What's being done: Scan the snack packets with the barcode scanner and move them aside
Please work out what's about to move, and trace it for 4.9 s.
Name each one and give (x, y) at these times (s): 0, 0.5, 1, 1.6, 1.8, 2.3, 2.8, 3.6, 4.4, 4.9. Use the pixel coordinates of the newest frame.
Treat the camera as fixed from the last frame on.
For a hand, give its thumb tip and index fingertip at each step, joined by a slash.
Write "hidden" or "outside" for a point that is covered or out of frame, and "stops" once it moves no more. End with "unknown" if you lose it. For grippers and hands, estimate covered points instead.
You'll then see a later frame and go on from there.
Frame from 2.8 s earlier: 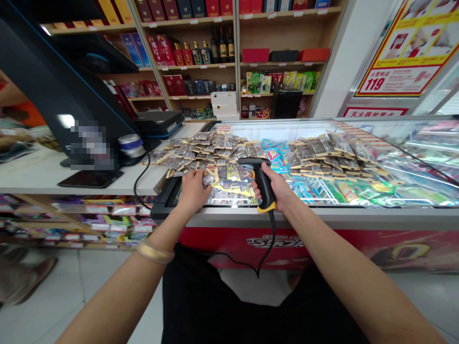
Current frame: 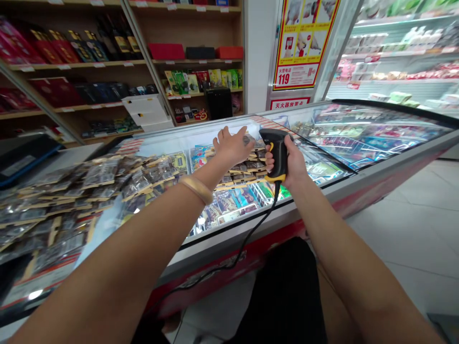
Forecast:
black and yellow barcode scanner: (278, 153) (233, 182) (186, 217) (178, 225) (165, 234) (167, 235) (160, 246) (162, 240) (290, 150) (279, 151)
clear packet of dark snacks with yellow edges: (63, 249) (63, 249) (75, 245) (89, 239) (87, 236) (125, 223) (106, 225) (102, 224) (235, 137) (243, 140)
left hand: (253, 144)/(245, 130) (148, 187)/(151, 172) (107, 241)/(96, 218) (89, 254)/(106, 223) (89, 252)/(102, 222) (113, 210)/(108, 213) (90, 212)/(90, 215) (89, 207)/(84, 214) (226, 123)/(221, 123) (247, 141)/(239, 140)
right hand: (286, 134)/(269, 147) (234, 152)/(219, 174) (182, 194)/(167, 213) (168, 198)/(159, 222) (154, 205)/(144, 230) (155, 207)/(146, 231) (139, 222)/(141, 245) (147, 212)/(146, 234) (299, 131)/(279, 141) (286, 131)/(270, 145)

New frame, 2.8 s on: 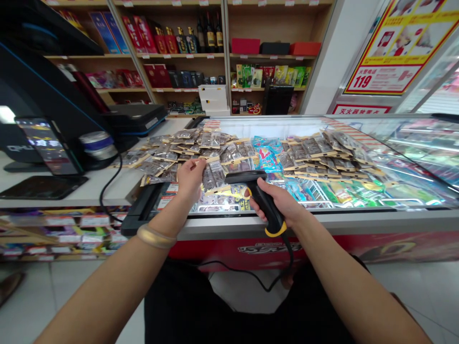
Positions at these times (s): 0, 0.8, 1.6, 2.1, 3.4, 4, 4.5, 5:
black and yellow barcode scanner: (263, 200) (269, 195) (406, 150) (381, 150) (285, 167) (285, 171) (281, 175) (289, 168)
clear packet of dark snacks with yellow edges: (212, 174) (211, 172) (331, 127) (336, 132) hidden hidden hidden hidden
clear packet of dark snacks with yellow edges: hidden hidden hidden hidden (220, 152) (234, 145) (236, 147) (250, 144)
left hand: (206, 161)/(204, 163) (206, 157)/(203, 161) (323, 112)/(313, 112) (338, 134)/(323, 132) (223, 156)/(227, 154) (227, 158)/(236, 153) (229, 160)/(238, 156) (241, 155)/(249, 152)
right hand: (253, 176)/(246, 195) (266, 169)/(252, 188) (426, 131)/(396, 137) (401, 129)/(371, 142) (287, 145)/(274, 161) (285, 150)/(272, 167) (278, 154)/(268, 170) (292, 146)/(277, 163)

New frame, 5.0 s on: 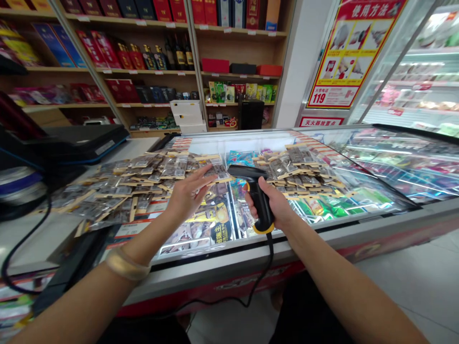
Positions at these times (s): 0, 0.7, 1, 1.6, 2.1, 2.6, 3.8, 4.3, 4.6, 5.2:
black and yellow barcode scanner: (258, 196) (321, 159) (324, 160) (248, 169) (243, 182) (240, 187) (324, 157) (335, 161) (314, 155) (242, 182)
clear packet of dark snacks with yellow edges: (218, 170) (290, 157) (290, 158) hidden hidden hidden hidden hidden hidden hidden
clear packet of dark snacks with yellow edges: (174, 166) (174, 166) (174, 166) (178, 165) (181, 163) (186, 160) (276, 142) (305, 152) (283, 159) hidden
left hand: (209, 183)/(218, 178) (289, 170)/(293, 159) (286, 168)/(290, 155) (189, 169)/(186, 159) (185, 172)/(173, 156) (189, 168)/(180, 165) (273, 143)/(266, 132) (298, 159)/(291, 146) (249, 158)/(247, 147) (192, 184)/(181, 168)
right hand: (258, 173)/(246, 190) (333, 144)/(315, 154) (340, 138)/(317, 152) (247, 143)/(236, 162) (239, 160)/(230, 177) (234, 163)/(228, 183) (339, 132)/(314, 149) (347, 141)/(324, 154) (327, 130)/(303, 147) (239, 161)/(230, 177)

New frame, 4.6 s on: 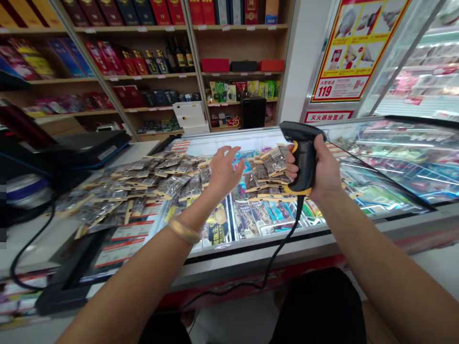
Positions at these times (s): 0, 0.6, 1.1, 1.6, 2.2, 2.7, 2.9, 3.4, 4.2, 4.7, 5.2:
black and yellow barcode scanner: (305, 156) (233, 185) (233, 186) (233, 186) (228, 192) (228, 195) (228, 195) (281, 160) (332, 151) (247, 167) (236, 186)
clear packet of dark snacks with yellow edges: hidden (169, 165) (181, 174) (178, 172) (186, 173) (187, 173) (188, 172) (233, 148) (284, 151) hidden hidden
left hand: (241, 160)/(240, 149) (186, 188)/(176, 172) (173, 183)/(176, 178) (171, 162)/(190, 166) (175, 163)/(191, 166) (175, 164)/(189, 165) (176, 164)/(188, 165) (230, 143)/(220, 134) (288, 148)/(274, 140) (193, 168)/(186, 159) (202, 188)/(184, 174)
right hand: (318, 129)/(293, 148) (229, 164)/(221, 181) (231, 162)/(221, 180) (232, 162)/(220, 180) (222, 170)/(215, 190) (219, 171)/(215, 194) (219, 171)/(216, 193) (286, 133)/(268, 152) (345, 127)/(321, 143) (247, 140)/(234, 160) (233, 165)/(224, 181)

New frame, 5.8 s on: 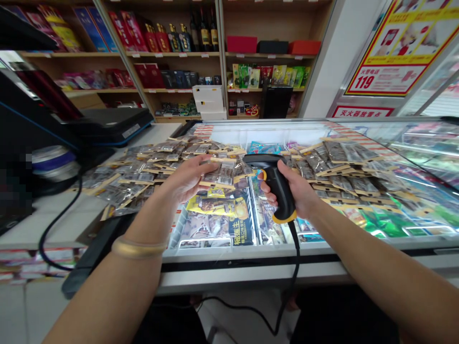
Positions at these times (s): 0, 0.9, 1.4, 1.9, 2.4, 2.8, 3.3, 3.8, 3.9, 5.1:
black and yellow barcode scanner: (277, 184) (278, 188) (396, 141) (395, 149) (330, 145) (291, 164) (293, 172) (290, 181) (290, 181) (371, 150)
clear packet of dark snacks with yellow edges: (219, 174) (220, 162) (319, 142) (339, 147) hidden hidden hidden hidden hidden hidden
clear packet of dark snacks with yellow edges: hidden hidden hidden hidden (242, 156) (237, 162) (228, 156) (230, 154) (230, 154) (303, 155)
left hand: (221, 167)/(218, 159) (215, 158)/(201, 141) (315, 136)/(309, 129) (346, 147)/(324, 132) (246, 157)/(235, 144) (244, 169)/(239, 157) (228, 151)/(216, 141) (224, 149)/(215, 142) (224, 149)/(215, 142) (307, 159)/(293, 149)
right hand: (274, 157)/(263, 178) (270, 158)/(260, 182) (413, 111)/(379, 128) (417, 117)/(384, 135) (347, 107)/(317, 132) (293, 143)/(282, 156) (290, 144)/(276, 162) (279, 153)/(274, 175) (279, 153)/(274, 175) (382, 127)/(361, 138)

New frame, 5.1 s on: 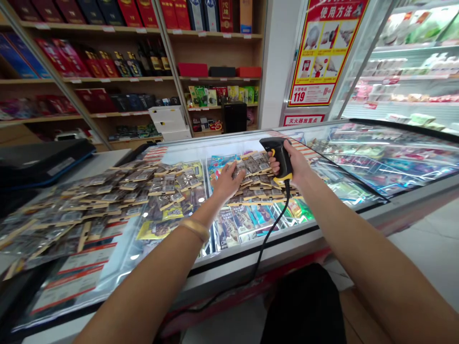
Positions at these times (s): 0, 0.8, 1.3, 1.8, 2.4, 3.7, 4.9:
black and yellow barcode scanner: (281, 158) (220, 172) (209, 197) (210, 196) (206, 199) (300, 158) (216, 195)
clear packet of dark snacks with yellow edges: hidden hidden (167, 186) (170, 180) (166, 178) (260, 157) hidden
left hand: (243, 170)/(235, 162) (169, 179)/(160, 168) (171, 186)/(160, 179) (157, 180)/(163, 170) (158, 179)/(161, 169) (257, 159)/(255, 150) (173, 185)/(155, 170)
right hand: (284, 140)/(272, 150) (218, 145)/(204, 165) (203, 174)/(194, 193) (201, 172)/(196, 192) (197, 175)/(196, 196) (305, 136)/(289, 150) (208, 172)/(203, 190)

